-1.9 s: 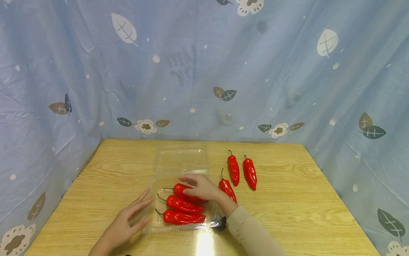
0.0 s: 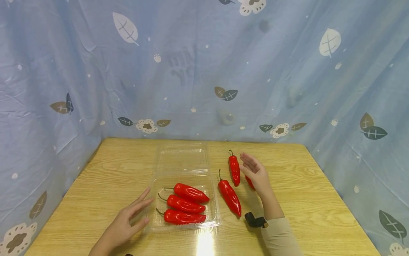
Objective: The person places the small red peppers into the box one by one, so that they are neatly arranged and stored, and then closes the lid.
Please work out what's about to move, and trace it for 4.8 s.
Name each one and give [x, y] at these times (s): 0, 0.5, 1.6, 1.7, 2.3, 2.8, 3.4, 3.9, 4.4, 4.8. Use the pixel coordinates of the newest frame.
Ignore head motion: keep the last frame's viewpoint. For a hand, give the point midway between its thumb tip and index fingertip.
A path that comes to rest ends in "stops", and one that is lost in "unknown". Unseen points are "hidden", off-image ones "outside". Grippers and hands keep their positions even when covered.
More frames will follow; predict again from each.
plump red pepper: [249, 182] [249, 182] [252, 174] [252, 174] [252, 174] [254, 173] [251, 170] [247, 167] [234, 170] [222, 176]
right hand: [243, 161] [252, 162] [256, 169] [256, 169] [255, 170] [256, 170] [254, 166] [249, 164] [235, 168] [223, 174]

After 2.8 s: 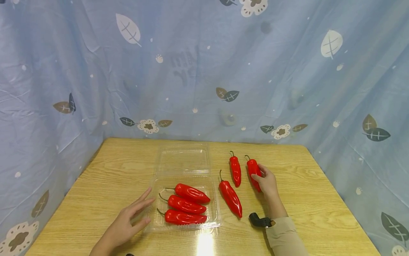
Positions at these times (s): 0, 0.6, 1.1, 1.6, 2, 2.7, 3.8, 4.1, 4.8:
plump red pepper: [254, 174] [252, 170] [248, 167] [235, 171] [223, 176] [204, 190] [187, 209] [187, 211] [185, 213]
right hand: [257, 170] [255, 167] [250, 165] [236, 168] [224, 175] [203, 191] [187, 210] [186, 213] [185, 215]

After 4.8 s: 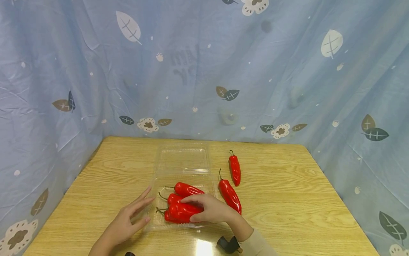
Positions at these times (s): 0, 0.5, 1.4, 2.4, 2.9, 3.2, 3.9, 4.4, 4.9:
right hand: [185, 214] [185, 212] [183, 213] [183, 207] [198, 192] [214, 185] [232, 184] [232, 188] [231, 190]

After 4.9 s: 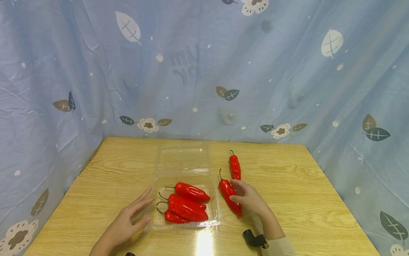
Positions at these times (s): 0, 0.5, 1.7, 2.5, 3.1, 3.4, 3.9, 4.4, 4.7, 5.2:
long red pepper: [230, 196] [230, 196] [233, 192] [232, 187] [218, 186] [210, 184] [197, 187] [191, 192] stops
right hand: [231, 190] [229, 192] [231, 188] [232, 183] [217, 182] [208, 181] [195, 186] [188, 191] stops

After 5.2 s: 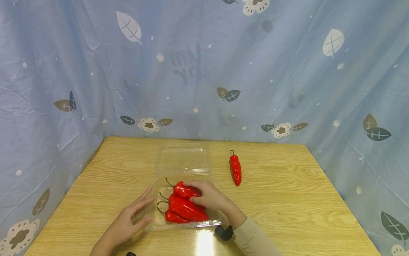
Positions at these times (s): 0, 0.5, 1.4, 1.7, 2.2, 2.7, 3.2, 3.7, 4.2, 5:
small slim red pepper: [236, 170] [236, 170] [236, 170] [236, 170] [236, 170] [235, 169] [236, 169] [236, 167] [236, 164] [217, 166]
right hand: [187, 193] [186, 193] [188, 189] [193, 182] [216, 166] [236, 163] [238, 165] [238, 166] [238, 165] [217, 166]

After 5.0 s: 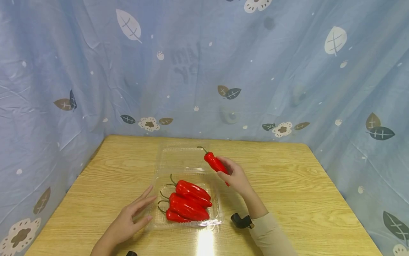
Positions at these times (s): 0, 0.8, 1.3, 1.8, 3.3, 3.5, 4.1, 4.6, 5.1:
small slim red pepper: [217, 166] [198, 178] [196, 180] stops
right hand: [218, 166] [199, 180] [197, 181] [194, 182] [199, 172] [205, 168] [215, 163] [216, 161] [213, 158]

